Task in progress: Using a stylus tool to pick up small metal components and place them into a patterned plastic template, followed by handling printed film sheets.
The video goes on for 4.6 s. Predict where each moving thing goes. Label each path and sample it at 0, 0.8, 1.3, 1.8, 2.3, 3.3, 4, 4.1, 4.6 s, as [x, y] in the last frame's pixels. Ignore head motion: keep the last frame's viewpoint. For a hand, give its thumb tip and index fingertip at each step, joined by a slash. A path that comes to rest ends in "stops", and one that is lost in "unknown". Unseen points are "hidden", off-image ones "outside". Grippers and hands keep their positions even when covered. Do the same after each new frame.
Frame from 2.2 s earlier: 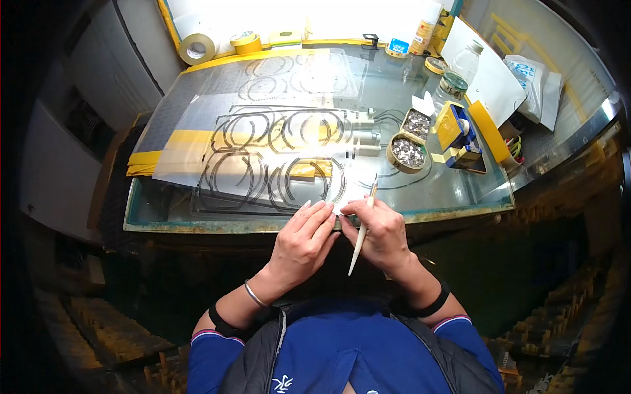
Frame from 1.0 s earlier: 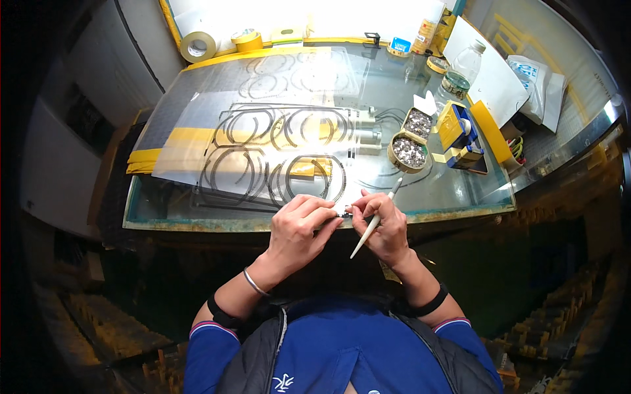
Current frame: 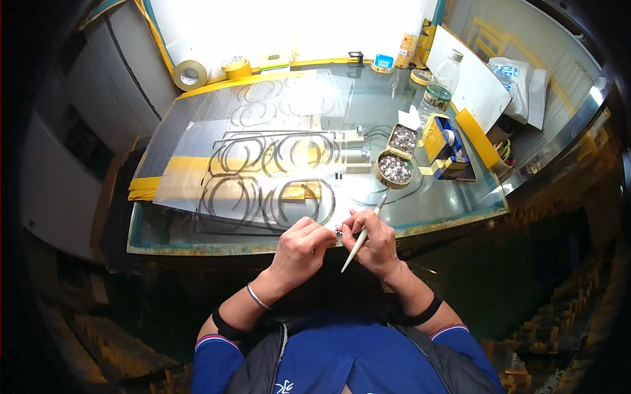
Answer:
white-handled stylus knife: [362, 237] [362, 236] [359, 236] [403, 230] [451, 243] [496, 243] [390, 210] [376, 205] [375, 222]
stack of clear film sheets with black ring patterns: [268, 181] [268, 181] [268, 181] [268, 181] [268, 181] [265, 177] [272, 196] [270, 207] [289, 170]
left hand: [331, 239]/[330, 238] [331, 233]/[332, 226] [319, 235]/[326, 234] [316, 199]/[306, 193] [398, 159]/[392, 150] [318, 257]/[336, 226] [280, 273]/[294, 267] [282, 287]/[298, 282] [233, 236]/[239, 225]
right hand: [346, 225]/[358, 225] [346, 226]/[358, 226] [344, 225]/[356, 225] [376, 217]/[393, 219] [438, 221]/[449, 228] [496, 228]/[500, 236] [365, 199]/[370, 187] [354, 200]/[358, 188] [353, 212]/[362, 200]

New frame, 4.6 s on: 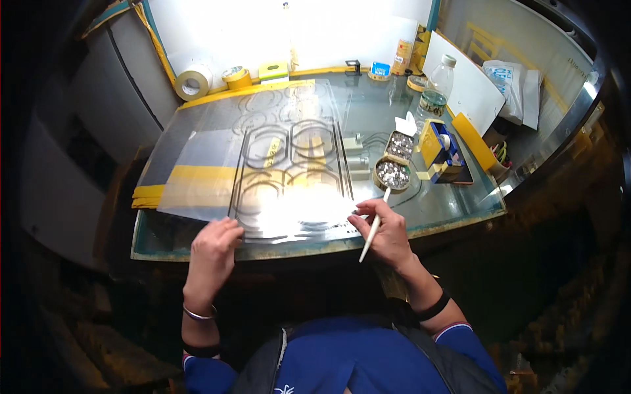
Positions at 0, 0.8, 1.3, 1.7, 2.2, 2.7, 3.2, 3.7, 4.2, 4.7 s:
white-handled stylus knife: [375, 227] [380, 261] [376, 262] [372, 265] [372, 265] [366, 269] [373, 263] [365, 248] stops
left hand: [237, 242]/[243, 231] [326, 263]/[327, 241] [326, 262]/[329, 240] [327, 261]/[330, 239] [326, 258]/[331, 241] [325, 258]/[330, 241] [327, 256]/[330, 241] [332, 236]/[331, 231] [332, 232]/[332, 227] [331, 251]/[332, 239]
right hand: [354, 217]/[362, 206] [357, 252]/[355, 244] [355, 253]/[355, 248] [353, 254]/[352, 249] [354, 254]/[354, 251] [352, 256]/[349, 251] [350, 244]/[352, 242] [342, 238]/[345, 225] stops

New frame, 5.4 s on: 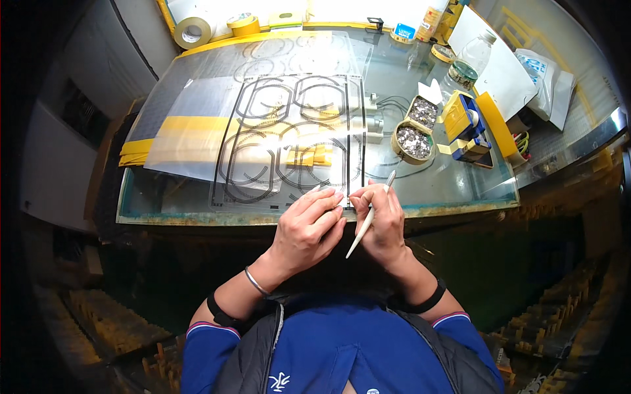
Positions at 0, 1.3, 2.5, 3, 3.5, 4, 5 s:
white-handled stylus knife: [369, 219] [492, 233] [418, 194] [428, 204] [399, 239] [398, 236] [393, 213]
left hand: [340, 221]/[340, 211] [332, 204]/[336, 198] [402, 130]/[405, 122] [358, 203]/[367, 181] [343, 238]/[353, 210] [343, 232]/[348, 213] [351, 206]/[349, 199]
right hand: [358, 200]/[363, 201] [499, 217]/[501, 220] [408, 172]/[415, 170] [418, 173]/[416, 165] [378, 224]/[379, 213] [376, 224]/[376, 218] [371, 194]/[371, 184]

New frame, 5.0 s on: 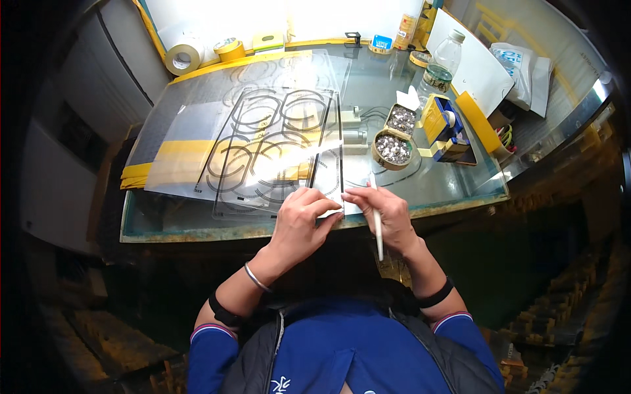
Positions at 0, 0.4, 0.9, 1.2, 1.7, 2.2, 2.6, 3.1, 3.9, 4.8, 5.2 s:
white-handled stylus knife: [377, 219] [374, 221] [373, 220] [372, 220] [366, 219] [380, 207] [368, 212] [369, 208] [401, 215] [469, 229] [496, 236]
left hand: [336, 215]/[334, 209] [339, 210]/[336, 205] [334, 206]/[332, 201] [337, 227]/[336, 213] [338, 226]/[336, 216] [338, 225]/[336, 217] [341, 218]/[342, 214] [343, 211]/[343, 206] [350, 182]/[349, 174] [383, 132]/[386, 129] [317, 198]/[321, 172]
right hand: [355, 202]/[354, 193] [346, 217]/[350, 198] [347, 213]/[350, 199] [349, 210]/[348, 200] [349, 205]/[357, 205] [366, 188]/[374, 192] [356, 200]/[363, 197] [356, 200]/[363, 194] [382, 197]/[391, 194] [466, 209]/[469, 210] [497, 217]/[501, 224]

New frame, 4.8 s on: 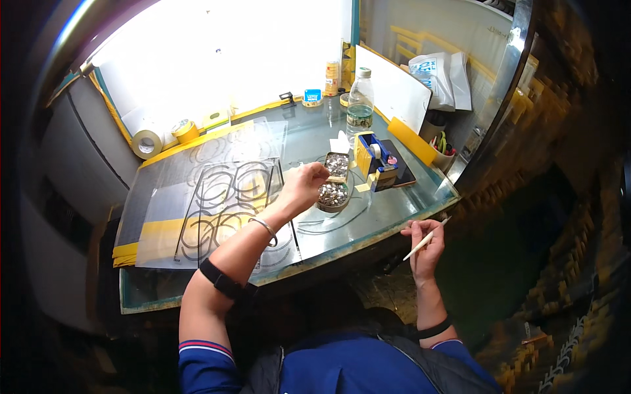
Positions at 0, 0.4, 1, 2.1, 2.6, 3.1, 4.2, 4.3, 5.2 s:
white-handled stylus knife: [425, 240] [460, 236] [429, 235] [323, 256] [335, 266] [334, 269] [331, 281] [330, 281] [323, 262]
stack of clear film sheets with black ring patterns: [235, 213] [235, 213] [240, 216] [228, 222] [227, 227] [224, 224] stops
left hand: [322, 180]/[325, 177] [276, 251]/[274, 229] [303, 281]/[298, 247] [243, 281]/[252, 263] [292, 285]/[279, 262] [293, 285]/[278, 261] [293, 282]/[285, 264] [293, 282]/[285, 264] [288, 263]/[285, 260]
right hand: [416, 224]/[420, 224] [455, 219]/[462, 223] [422, 215]/[426, 217] [303, 254]/[297, 237] [317, 262]/[311, 256] [313, 266]/[311, 261] [311, 273]/[308, 269] [310, 273]/[308, 270] [301, 250]/[299, 244]

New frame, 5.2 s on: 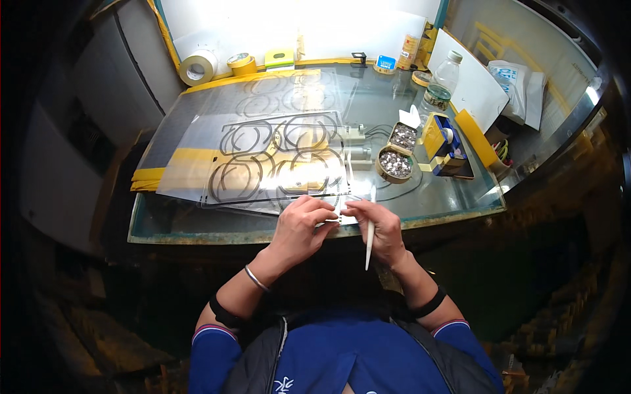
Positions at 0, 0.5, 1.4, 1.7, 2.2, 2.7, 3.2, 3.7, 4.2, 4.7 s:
white-handled stylus knife: [371, 231] [365, 229] [383, 229] [386, 227] [381, 232] [379, 237] [383, 238] [387, 233] [416, 215] [408, 215]
left hand: [333, 223]/[331, 219] [333, 218]/[331, 215] [340, 216]/[341, 214] [343, 221]/[343, 213] [343, 221]/[345, 211] [344, 222]/[345, 216] [345, 222]/[348, 218] [340, 218]/[344, 223] [343, 179]/[343, 192] [392, 155]/[388, 151]
right hand: [351, 213]/[352, 206] [346, 220]/[347, 213] [350, 218]/[358, 207] [353, 217]/[366, 209] [350, 221]/[364, 216] [348, 225]/[368, 227] [349, 224]/[375, 231] [352, 224]/[378, 224] [396, 196]/[413, 205] [389, 199]/[404, 205]

